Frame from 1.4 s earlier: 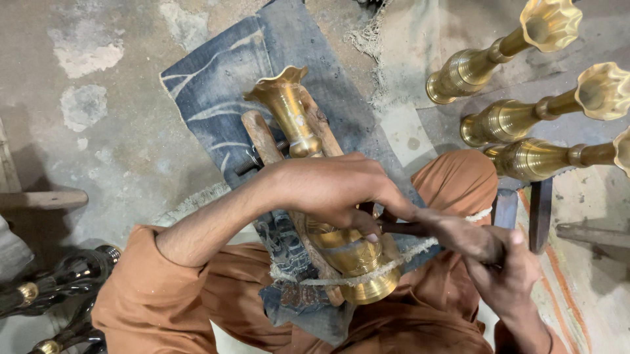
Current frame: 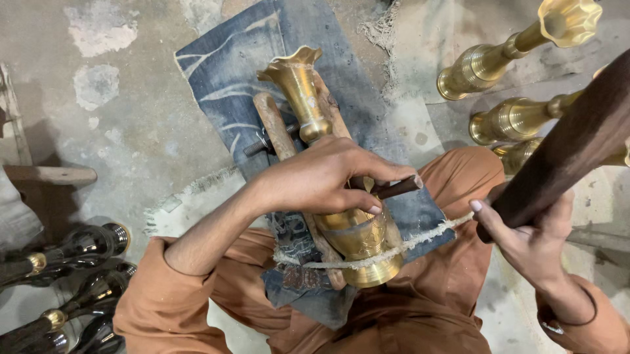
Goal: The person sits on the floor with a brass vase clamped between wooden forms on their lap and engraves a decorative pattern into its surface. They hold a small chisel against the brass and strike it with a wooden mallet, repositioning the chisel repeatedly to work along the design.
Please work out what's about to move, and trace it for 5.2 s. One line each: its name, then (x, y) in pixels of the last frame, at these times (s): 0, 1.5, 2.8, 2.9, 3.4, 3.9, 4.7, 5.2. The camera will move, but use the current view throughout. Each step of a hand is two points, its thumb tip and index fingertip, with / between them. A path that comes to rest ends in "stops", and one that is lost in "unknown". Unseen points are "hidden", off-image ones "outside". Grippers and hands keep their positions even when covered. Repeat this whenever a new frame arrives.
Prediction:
dark wooden mallet stick: (566, 148) (502, 92) (529, 75) (456, 166) (466, 168) (489, 170) (516, 136) outside
small metal chisel: (396, 189) (373, 175) (373, 190) (369, 196) (372, 199) (377, 204) (252, 216) (297, 239)
left hand: (379, 214)/(407, 177) (370, 199)/(379, 159) (368, 212)/(378, 173) (368, 211)/(378, 177) (371, 213)/(381, 182) (370, 220)/(379, 188) (284, 214)/(264, 203) (315, 234)/(294, 232)
right hand: (482, 204)/(510, 182) (502, 183)/(530, 111) (508, 175)/(523, 102) (509, 178)/(512, 105) (518, 174)/(532, 118) (538, 179)/(552, 119) (523, 208)/(531, 165) (578, 229)/(570, 182)

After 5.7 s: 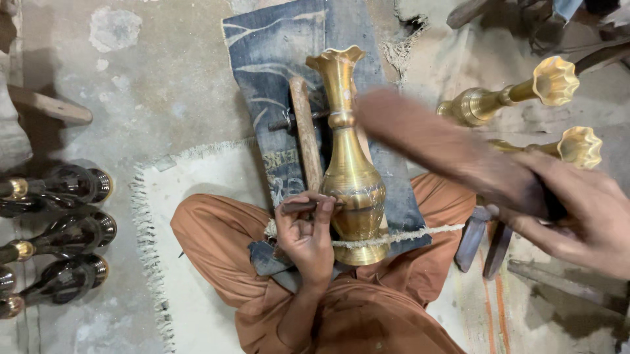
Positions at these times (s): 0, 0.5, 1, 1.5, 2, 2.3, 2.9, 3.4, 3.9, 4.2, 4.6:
dark wooden mallet stick: (463, 157) (377, 187) (378, 135) (376, 138) (369, 154) (318, 201) (405, 125) (405, 154) (367, 182) (384, 174) (377, 184)
left hand: (327, 204)/(308, 201) (329, 213)/(320, 209) (328, 214)/(315, 212) (327, 214)/(318, 227) (325, 217)/(320, 233) (323, 220)/(316, 228) (318, 224)/(309, 228) (314, 230)/(303, 230) (300, 241)/(286, 237) (300, 242)/(284, 237) (295, 242)/(276, 233)
right hand: (508, 219)/(505, 159) (430, 151)/(384, 128) (348, 154)/(341, 119) (344, 149)/(299, 130) (341, 167)/(293, 142) (330, 173)/(296, 155) (345, 172)/(296, 145) (368, 174)/(326, 146) (378, 185)/(357, 144) (367, 180)/(331, 150) (397, 170)/(339, 139)

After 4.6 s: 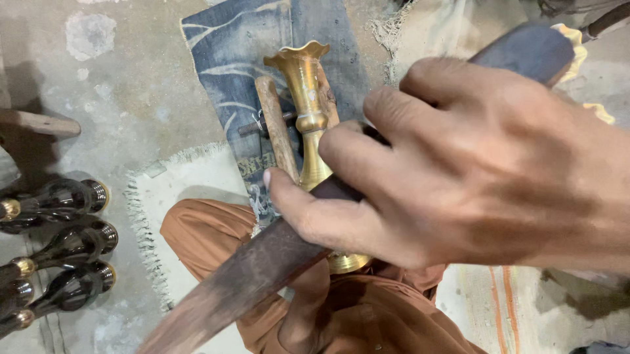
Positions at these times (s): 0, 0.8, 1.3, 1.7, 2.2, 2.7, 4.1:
dark wooden mallet stick: (340, 197) (441, 128) (391, 106) (401, 125) (455, 117) (490, 146) (453, 228)
small metal chisel: hidden (306, 186) (312, 183) (320, 172) (345, 177) (361, 190) (385, 211)
left hand: (287, 241)/(268, 233) (325, 193)/(313, 177) (329, 192)/(318, 181) (336, 188)/(327, 173) (349, 195)/(346, 171) (356, 209)/(376, 185) (361, 227)/(409, 211)
right hand: (362, 179)/(295, 151) (519, 107)/(469, 70) (478, 118)/(448, 60) (455, 135)/(448, 73) (458, 163)/(471, 117) (455, 191)/(486, 162) (446, 252)/(482, 235)

